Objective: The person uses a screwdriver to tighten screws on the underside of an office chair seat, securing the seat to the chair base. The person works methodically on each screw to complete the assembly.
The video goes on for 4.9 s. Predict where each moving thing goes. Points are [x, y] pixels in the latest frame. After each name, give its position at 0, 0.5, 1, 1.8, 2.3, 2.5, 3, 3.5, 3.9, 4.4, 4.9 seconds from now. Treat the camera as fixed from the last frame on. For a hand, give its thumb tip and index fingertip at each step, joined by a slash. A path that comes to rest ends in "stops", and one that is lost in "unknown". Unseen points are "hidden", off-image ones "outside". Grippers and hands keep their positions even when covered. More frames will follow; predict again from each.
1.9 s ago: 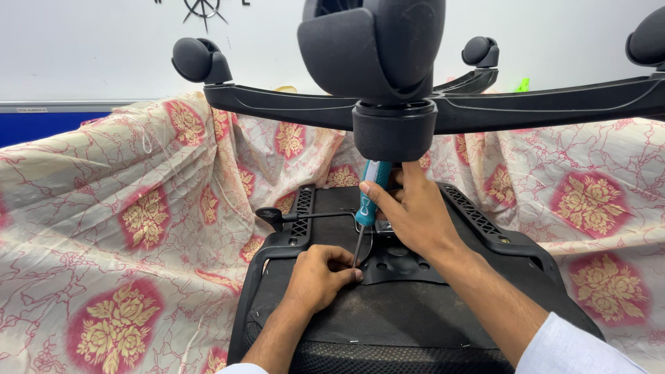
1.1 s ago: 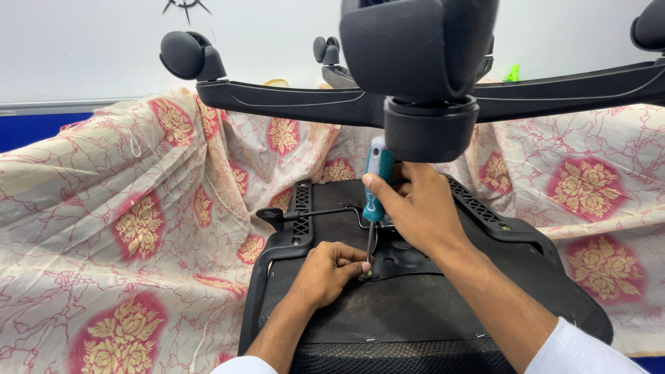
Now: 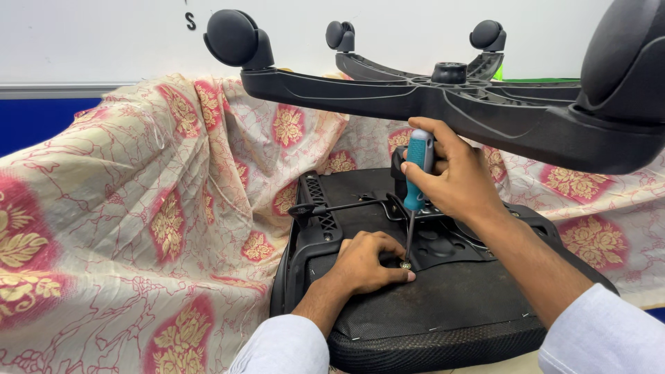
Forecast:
teal-handled screwdriver: [415, 192] [415, 195] [415, 197] [415, 193] [430, 192] [430, 192] [426, 194] [420, 195] stops
right hand: [404, 166]/[411, 121] [397, 161]/[409, 133] [396, 163]/[405, 132] [402, 165]/[417, 132] [423, 161]/[459, 96] [425, 162]/[441, 131] [415, 166]/[432, 134] [418, 167]/[407, 134] [402, 162]/[409, 129] [407, 160]/[424, 108] [416, 162]/[407, 134]

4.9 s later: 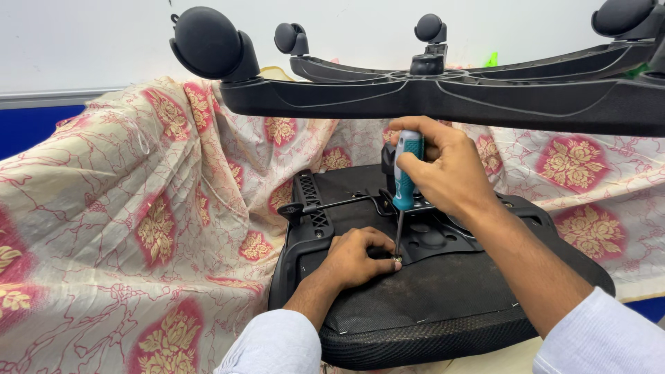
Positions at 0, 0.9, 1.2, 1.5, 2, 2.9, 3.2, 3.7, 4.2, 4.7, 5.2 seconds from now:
left hand: [399, 270]/[392, 257] [401, 265]/[398, 255] [397, 261]/[399, 254] [396, 263]/[400, 255] [396, 264]/[396, 257] [394, 262]/[393, 256] [393, 265]/[398, 255] [402, 265]/[392, 260] [404, 275]/[394, 255] [390, 260]/[389, 255] [390, 237]/[384, 254]
right hand: [403, 160]/[393, 131] [388, 153]/[395, 133] [396, 143]/[392, 130] [413, 145]/[406, 117] [386, 154]/[389, 130] [396, 159]/[395, 130] [394, 159]/[397, 138] [388, 164]/[394, 128] [397, 161]/[389, 121] [393, 149]/[388, 133] [391, 155]/[394, 131]

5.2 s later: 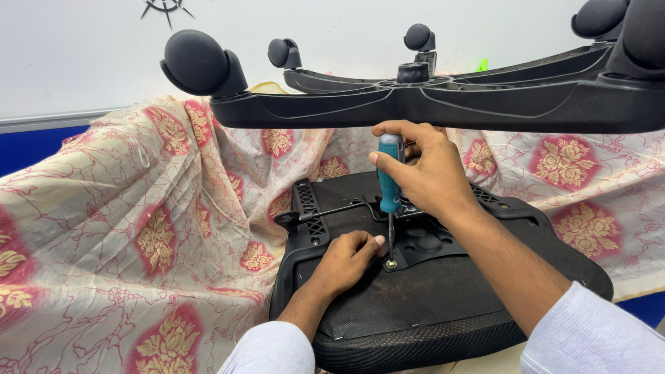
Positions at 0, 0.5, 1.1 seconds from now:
left hand: [379, 239]/[376, 256] [380, 235]/[378, 255] [368, 238]/[369, 239]

